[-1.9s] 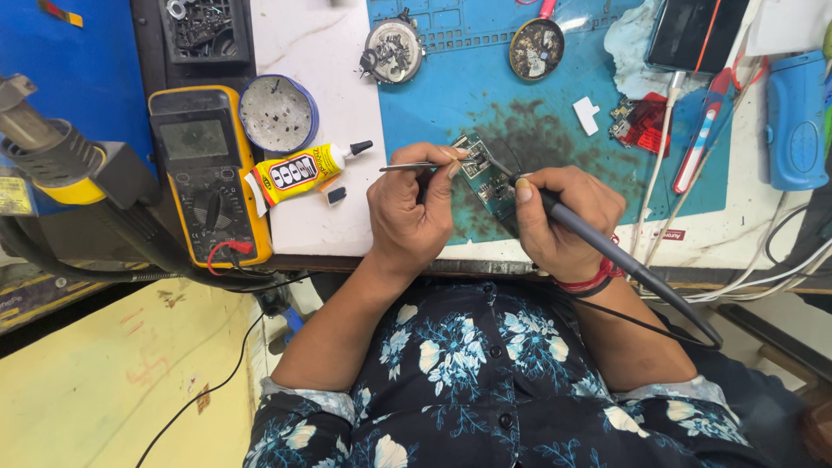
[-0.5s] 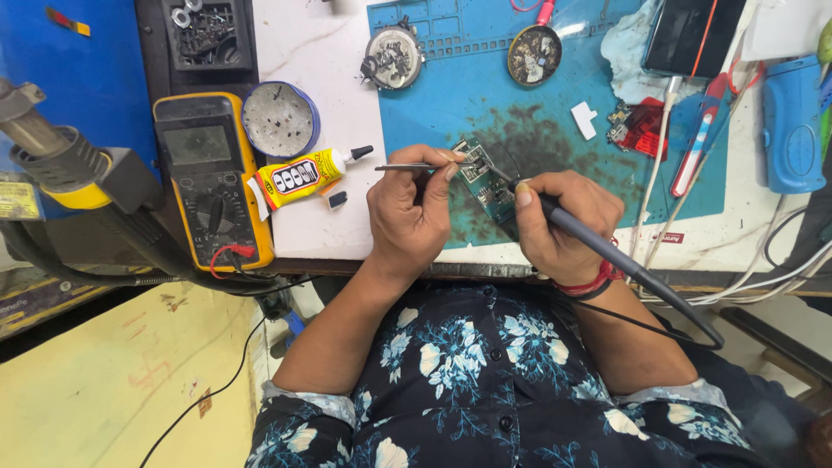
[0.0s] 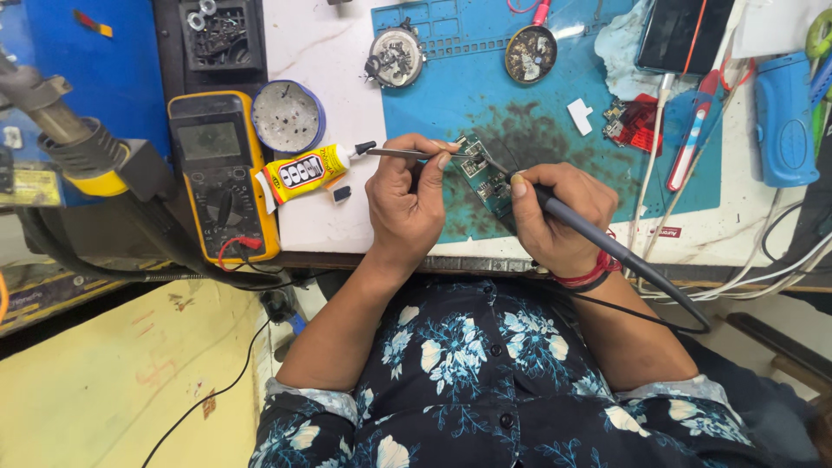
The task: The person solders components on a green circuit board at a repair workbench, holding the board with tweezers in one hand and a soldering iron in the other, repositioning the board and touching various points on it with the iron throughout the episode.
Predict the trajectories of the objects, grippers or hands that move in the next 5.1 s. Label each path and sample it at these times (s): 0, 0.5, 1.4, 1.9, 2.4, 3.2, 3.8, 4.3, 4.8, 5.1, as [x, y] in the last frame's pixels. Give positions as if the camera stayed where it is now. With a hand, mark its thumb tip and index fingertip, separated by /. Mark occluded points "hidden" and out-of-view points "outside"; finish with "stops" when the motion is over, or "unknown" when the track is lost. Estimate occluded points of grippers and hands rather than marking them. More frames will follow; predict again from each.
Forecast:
metal tweezers: [412, 155] [405, 146] [404, 140] stops
grey soldering iron: [575, 221] [548, 204] [542, 198] [542, 199] [543, 197] [542, 196] [549, 185] stops
left hand: [440, 156]/[432, 147] [432, 146]/[425, 138] stops
right hand: [515, 176]/[523, 180] [499, 165]/[506, 169] [497, 158]/[506, 164] [497, 160]/[506, 166] [498, 157]/[507, 163] [497, 156]/[506, 162] [499, 163]/[514, 154] [492, 160]/[506, 156] stops

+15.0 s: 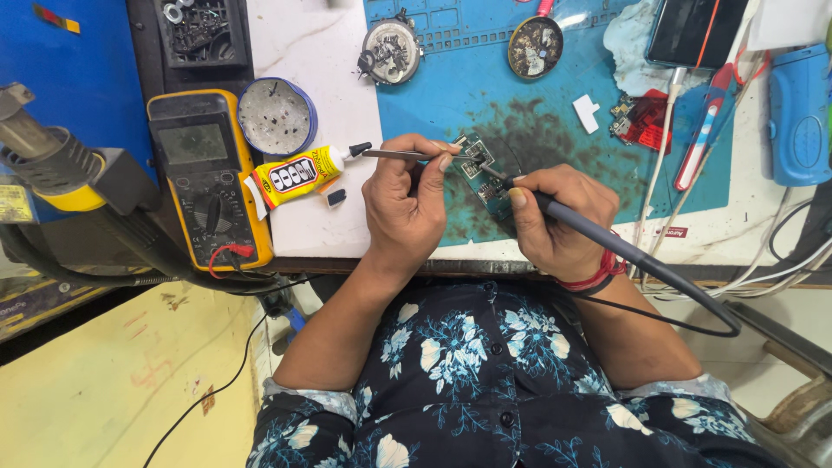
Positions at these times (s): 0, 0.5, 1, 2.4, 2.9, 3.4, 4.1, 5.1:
green circuit board: [487, 179] [487, 179] [487, 179] [490, 161] [480, 148] stops
grey soldering iron: [575, 221] [572, 221] [573, 220] [541, 193] [569, 227] [557, 219] stops
left hand: [443, 156]/[434, 148] [443, 157]/[437, 148] [443, 155]/[434, 146] [438, 165]/[426, 156] [422, 150]/[408, 139] [427, 151]/[415, 142] stops
right hand: [512, 184]/[525, 182] [510, 186]/[523, 182] [512, 185]/[521, 183] [511, 174]/[538, 134] [516, 189]/[521, 185] [502, 181]/[511, 181] stops

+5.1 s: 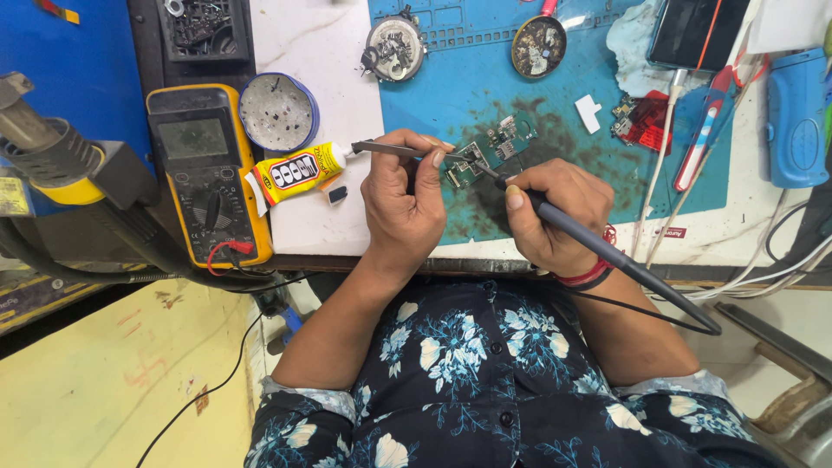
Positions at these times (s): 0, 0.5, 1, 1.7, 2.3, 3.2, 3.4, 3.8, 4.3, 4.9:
green circuit board: [490, 151] [490, 151] [490, 151] [490, 155] [490, 144] [472, 138] stops
grey soldering iron: [567, 224] [566, 223] [566, 225] [538, 227] [536, 206] [580, 207] [585, 214] [580, 211] stops
right hand: [511, 185]/[520, 185] [511, 184]/[520, 184] [510, 185]/[519, 185] [509, 181]/[512, 165] [510, 174]/[512, 142] [527, 176]/[543, 161] [532, 180]/[538, 179] [529, 175]/[532, 179] stops

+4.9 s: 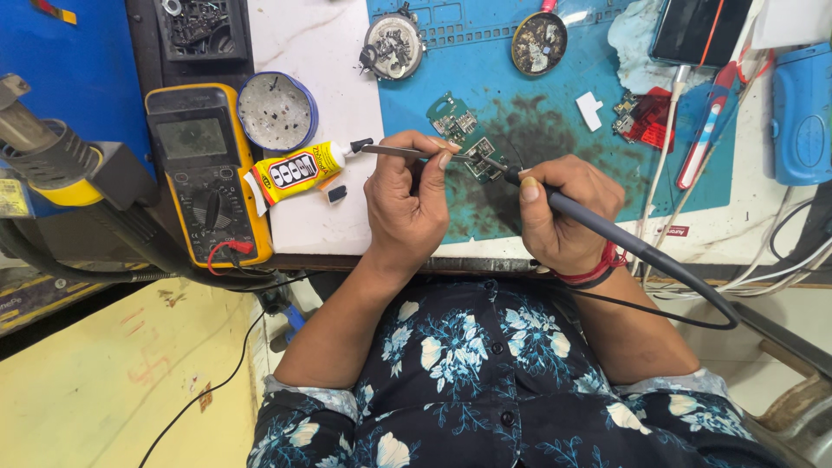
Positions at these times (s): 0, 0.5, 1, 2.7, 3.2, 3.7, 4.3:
grey soldering iron: [578, 212] [578, 211] [556, 215] hidden [573, 224] stops
right hand: [527, 176]/[534, 180] [526, 174]/[531, 180] [509, 176]/[526, 155] unknown

